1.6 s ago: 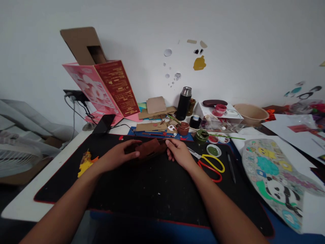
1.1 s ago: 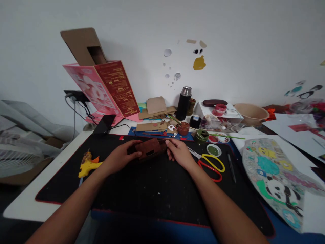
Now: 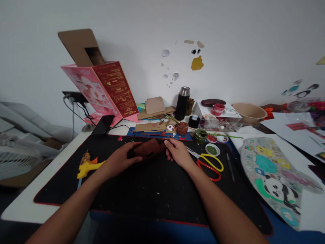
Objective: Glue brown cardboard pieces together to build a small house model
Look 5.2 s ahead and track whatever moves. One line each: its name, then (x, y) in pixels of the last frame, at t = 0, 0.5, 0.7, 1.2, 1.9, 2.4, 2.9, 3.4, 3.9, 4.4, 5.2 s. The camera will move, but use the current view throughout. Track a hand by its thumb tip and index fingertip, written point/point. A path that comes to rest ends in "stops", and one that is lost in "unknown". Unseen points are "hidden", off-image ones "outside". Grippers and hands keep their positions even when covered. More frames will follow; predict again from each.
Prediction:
left hand: (142, 157)/(143, 143) (141, 153)/(141, 143) (141, 152)/(142, 142) (138, 152)/(136, 143) (140, 160)/(137, 169) (138, 160)/(138, 164) (138, 161)/(134, 172) (137, 161)/(138, 163) (138, 161)/(137, 167) (145, 154)/(138, 162) (153, 160)/(152, 169)

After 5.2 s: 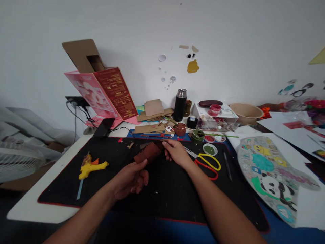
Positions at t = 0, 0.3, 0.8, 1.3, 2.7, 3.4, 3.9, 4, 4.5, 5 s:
brown cardboard model: (147, 154) (148, 154) (147, 152) (143, 145) (144, 144) (146, 144) (143, 154) (144, 153) (138, 138) (108, 120)
left hand: (150, 160)/(151, 169) (151, 161)/(146, 178) (149, 154)/(151, 160) (145, 157)/(149, 158) (147, 149)/(150, 150) (133, 155)/(137, 150) (135, 145)/(138, 141) (143, 153)/(144, 145) (136, 135)/(140, 136) (98, 118)/(106, 113)
right hand: (162, 142)/(163, 148) (162, 143)/(163, 148) (167, 135)/(165, 138) (159, 141)/(158, 144) (157, 145)/(158, 149) (159, 142)/(162, 147) (155, 149)/(157, 155) (154, 151)/(155, 156) (172, 131)/(168, 133) (165, 137)/(161, 141)

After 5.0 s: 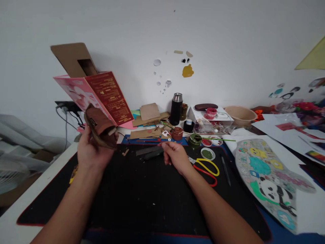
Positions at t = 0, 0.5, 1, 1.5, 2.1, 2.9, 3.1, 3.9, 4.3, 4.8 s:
brown cardboard model: (101, 127) (139, 137) (147, 141) (147, 141) (150, 141) (150, 141) (149, 141) (150, 139) stops
left hand: (90, 125)/(99, 120) (140, 139)/(140, 134) (151, 147)/(148, 138) (138, 139)/(137, 137) (139, 139)/(137, 135) (138, 141)/(137, 139) (139, 142)/(136, 139) (142, 144)/(140, 137) stops
right hand: (162, 143)/(158, 147) (158, 145)/(156, 146) (161, 144)/(161, 147) (160, 146)/(163, 148) (161, 145)/(162, 149) (159, 147)/(164, 151) (159, 148)/(166, 154) (161, 146)/(167, 153) (163, 144)/(165, 149) (163, 144)/(164, 148)

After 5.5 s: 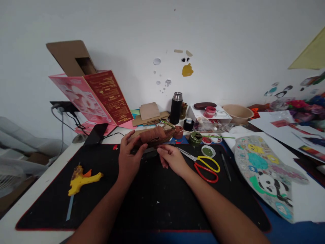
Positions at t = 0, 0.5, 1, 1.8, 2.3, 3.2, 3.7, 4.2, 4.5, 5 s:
brown cardboard model: (153, 137) (158, 138) (158, 136) (160, 136) (159, 136) (159, 137) (159, 137) (160, 139) (161, 140) (147, 135)
left hand: (145, 143)/(142, 137) (151, 146)/(149, 139) (150, 147)/(149, 140) (151, 148)/(151, 141) (151, 148)/(149, 141) (153, 149)/(156, 148) (156, 149)/(156, 149) (155, 149)/(155, 150) (155, 148)/(154, 150) (142, 144)/(141, 144)
right hand: (157, 148)/(156, 151) (161, 143)/(163, 155) (160, 144)/(160, 153) (160, 144)/(160, 152) (160, 143)/(160, 153) (159, 145)/(161, 154) (159, 145)/(162, 155) (158, 146)/(162, 156) (158, 146)/(161, 156) (163, 142)/(160, 146)

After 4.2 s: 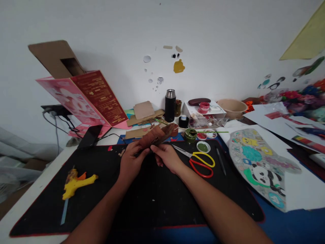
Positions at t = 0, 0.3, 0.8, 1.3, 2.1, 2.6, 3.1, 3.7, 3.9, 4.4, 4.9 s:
brown cardboard model: (153, 138) (154, 138) (140, 134) (139, 140) (142, 143) (142, 143) (140, 142) (141, 142) (142, 142) (147, 144) (147, 145)
left hand: (148, 148)/(149, 148) (148, 147)/(148, 149) (135, 144)/(135, 144) (132, 148)/(132, 147) (135, 149)/(135, 150) (135, 150)/(135, 150) (133, 149)/(133, 148) (134, 149)/(134, 148) (135, 150)/(136, 148) (142, 152)/(143, 150) (134, 147)/(134, 145)
right hand: (151, 145)/(156, 155) (151, 144)/(156, 155) (155, 140)/(154, 145) (165, 133)/(163, 139) (154, 143)/(156, 146) (155, 142)/(155, 144) (163, 135)/(160, 136) (164, 133)/(161, 137) (163, 134)/(160, 138) (156, 141)/(155, 144) (156, 141)/(156, 145)

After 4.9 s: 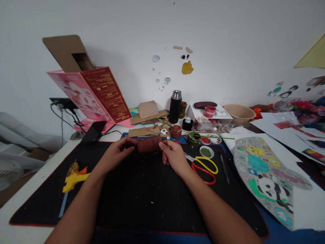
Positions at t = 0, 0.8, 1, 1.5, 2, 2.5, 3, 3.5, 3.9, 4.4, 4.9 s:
brown cardboard model: (149, 145) (145, 150) (144, 150) (145, 150) (146, 149) (144, 142) (146, 144) (147, 141) (143, 138) stops
left hand: (136, 146)/(136, 144) (133, 148)/(140, 142) (133, 147)/(139, 142) (136, 148)/(141, 140) (141, 157)/(143, 140) (137, 148)/(137, 138) (136, 149)/(139, 137) (131, 141)/(133, 132) (127, 137)/(130, 133) stops
right hand: (159, 142)/(159, 146) (154, 147)/(154, 152) (153, 148)/(155, 153) (154, 147)/(155, 152) (154, 146)/(155, 150) (167, 135)/(165, 138) (163, 139)/(162, 141) (165, 138)/(165, 141) (169, 134)/(169, 145) (166, 137)/(167, 143) (166, 137)/(165, 142)

